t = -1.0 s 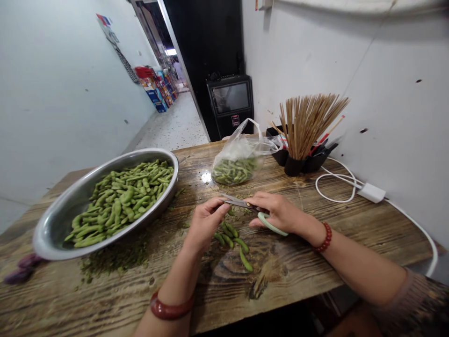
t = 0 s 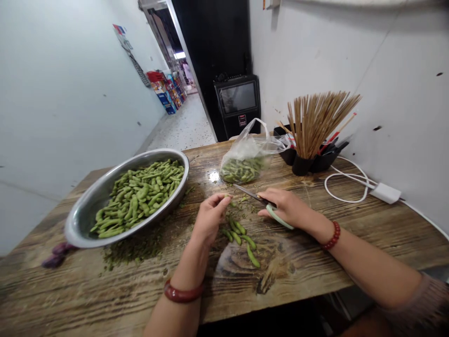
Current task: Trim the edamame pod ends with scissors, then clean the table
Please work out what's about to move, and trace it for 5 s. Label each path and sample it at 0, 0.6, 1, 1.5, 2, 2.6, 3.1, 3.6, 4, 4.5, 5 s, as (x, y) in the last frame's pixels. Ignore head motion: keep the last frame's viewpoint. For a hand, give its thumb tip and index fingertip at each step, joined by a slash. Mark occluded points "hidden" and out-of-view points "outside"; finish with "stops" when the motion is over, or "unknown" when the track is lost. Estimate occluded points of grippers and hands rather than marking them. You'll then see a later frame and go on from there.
scissors with pale green handle: (264, 202) (262, 202) (263, 207) (265, 199) (266, 193) (266, 200) (263, 204) (260, 201) (258, 208) stops
green edamame pod: (229, 199) (225, 192) (229, 195) (204, 199) hidden hidden hidden hidden hidden hidden hidden
green edamame pod: hidden hidden hidden hidden hidden hidden hidden (222, 198) (217, 201) (230, 206) (234, 211)
right hand: (259, 215)/(255, 202) (257, 220)/(252, 201) (258, 218)/(254, 206) (261, 209)/(259, 198) (262, 204)/(261, 191) (260, 212)/(256, 194) (258, 218)/(252, 198) (256, 218)/(250, 193) (254, 223)/(247, 201) (252, 226)/(245, 202) (253, 229)/(246, 206)

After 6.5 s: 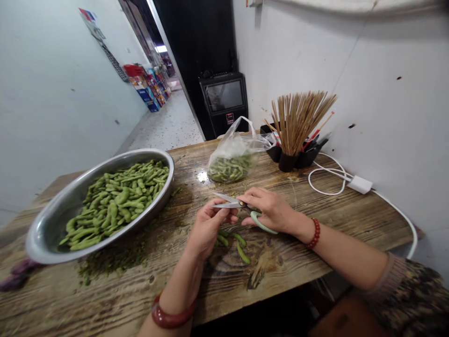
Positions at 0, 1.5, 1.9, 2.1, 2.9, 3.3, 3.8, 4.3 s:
scissors with pale green handle: (247, 208) (250, 197) (250, 198) (249, 205) (247, 210) (247, 211) (248, 202) (247, 208)
green edamame pod: hidden (235, 233) (223, 214) (221, 206) (218, 212) (218, 213) (219, 203) (219, 205)
left hand: (231, 207)/(230, 204) (241, 237)/(246, 238) (234, 216)/(230, 216) (227, 209)/(227, 206) (230, 211)/(233, 212) (231, 211)/(233, 213) (220, 204)/(218, 203) (225, 208)/(222, 207)
right hand: (243, 224)/(236, 201) (247, 211)/(243, 193) (246, 214)/(242, 194) (244, 222)/(238, 199) (244, 231)/(235, 205) (243, 229)/(237, 207) (244, 222)/(239, 198) (243, 229)/(237, 203)

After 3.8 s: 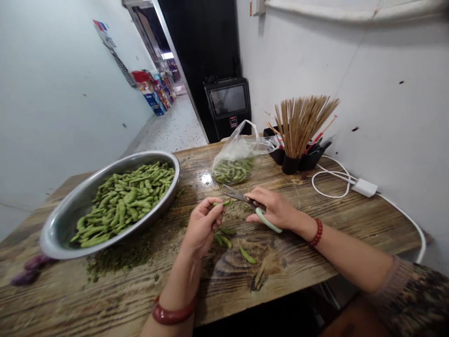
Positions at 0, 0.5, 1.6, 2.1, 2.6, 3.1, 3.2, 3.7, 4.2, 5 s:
scissors with pale green handle: (252, 203) (251, 208) (253, 202) (252, 209) (251, 213) (251, 213) (251, 213) (252, 212) (252, 205) (253, 203)
green edamame pod: hidden hidden (225, 220) (216, 212) (218, 216) (219, 217) (219, 217) (218, 216) (218, 201) (214, 204)
left hand: (224, 204)/(222, 203) (230, 208)/(227, 207) (229, 224)/(230, 224) (231, 211)/(234, 210) (235, 215)/(238, 213) (235, 216)/(238, 217) (235, 216)/(237, 219) (233, 213)/(237, 216) (219, 202)/(213, 207) (213, 199)/(210, 204)
right hand: (248, 222)/(243, 199) (247, 229)/(241, 204) (249, 217)/(244, 198) (248, 227)/(241, 203) (248, 232)/(240, 208) (249, 235)/(239, 209) (249, 234)/(239, 209) (249, 229)/(243, 210) (248, 226)/(242, 200) (249, 220)/(245, 202)

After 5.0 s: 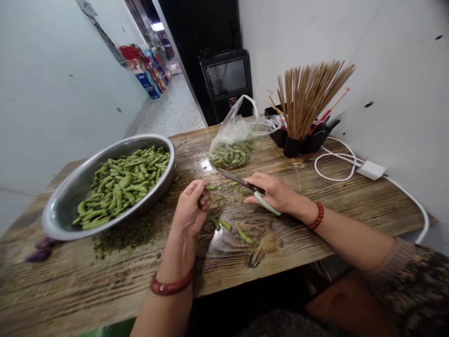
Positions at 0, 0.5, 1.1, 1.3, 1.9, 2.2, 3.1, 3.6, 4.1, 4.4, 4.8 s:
scissors with pale green handle: (250, 187) (251, 188) (250, 187) (251, 185) (247, 196) (247, 196) (247, 193) (251, 188) (250, 190) (250, 191) (251, 185)
green edamame pod: (225, 224) (227, 224) (215, 208) (204, 196) (212, 197) (213, 198) (210, 195) (191, 199) hidden hidden hidden
green edamame pod: hidden hidden hidden (209, 225) (209, 225) (209, 225) (209, 225) (209, 225) (209, 225) (210, 214) (214, 181)
left hand: (208, 183)/(205, 188) (230, 222)/(233, 221) (222, 213)/(224, 213) (219, 197)/(217, 195) (228, 195)/(228, 194) (230, 196)/(229, 195) (225, 192)/(220, 191) (194, 183)/(193, 188) (210, 215)/(208, 216) (211, 218)/(209, 219) (226, 182)/(223, 180)
right hand: (246, 204)/(242, 186) (246, 203)/(242, 185) (246, 202)/(242, 184) (245, 203)/(241, 183) (243, 216)/(235, 190) (243, 214)/(237, 194) (243, 215)/(236, 186) (246, 204)/(241, 184) (247, 204)/(241, 184) (246, 205)/(240, 185) (245, 202)/(240, 177)

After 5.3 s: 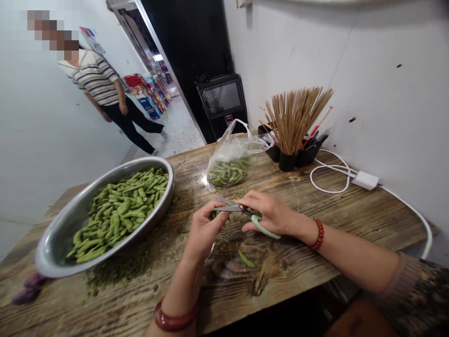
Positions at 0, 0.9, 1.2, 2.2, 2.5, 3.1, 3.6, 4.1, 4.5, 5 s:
scissors with pale green handle: (248, 211) (250, 204) (249, 206) (249, 204) (249, 204) (249, 207) (248, 204) (260, 186) (257, 189) (256, 191)
green edamame pod: (215, 213) (218, 201) (217, 202) (210, 214) (205, 216) hidden hidden hidden hidden hidden
long curved edamame pod: (246, 259) (246, 259) (246, 259) (246, 259) (246, 259) (246, 259) (246, 259) (246, 259) (246, 259) (240, 246)
left hand: (230, 210)/(229, 210) (219, 205)/(214, 203) (220, 205)/(216, 204) (215, 207)/(212, 206) (213, 205)/(212, 207) (122, 185)/(122, 179) (143, 209)/(143, 197) outside/(311, 291) (280, 296)/(289, 273) (237, 236)/(240, 240)
right hand: (244, 233)/(233, 204) (243, 224)/(239, 199) (243, 229)/(238, 202) (244, 221)/(241, 207) (245, 219)/(242, 204) (245, 220)/(241, 204) (246, 216)/(241, 199) (252, 196)/(250, 181) (250, 200)/(249, 185) (250, 202)/(247, 187)

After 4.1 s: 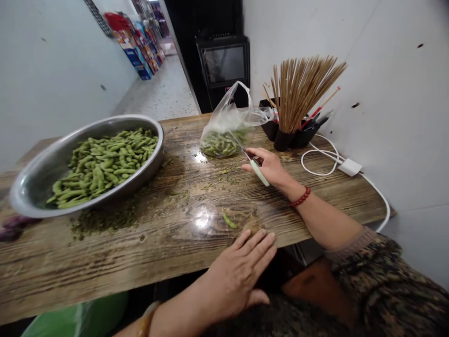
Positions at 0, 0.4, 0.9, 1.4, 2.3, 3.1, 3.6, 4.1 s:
scissors with pale green handle: (250, 158) (247, 160) (246, 162) (243, 163) (233, 181) (238, 174) (233, 181) (233, 182)
long curved edamame pod: (229, 221) (229, 221) (224, 209) (224, 198) (209, 180) (207, 177) (202, 178) (207, 182)
left hand: (272, 304)/(280, 247) (253, 249)/(264, 233) (221, 201)/(224, 204) (226, 203)/(222, 205) (218, 183)/(219, 179) (213, 179)/(211, 177) (210, 178)/(205, 175) (217, 182)/(216, 181)
right hand: (241, 167)/(242, 153) (239, 170)/(240, 155) (238, 172)/(238, 158) (237, 173)/(237, 159) (230, 204)/(221, 177) (232, 191)/(228, 172) (229, 202)/(223, 175) (230, 201)/(222, 176)

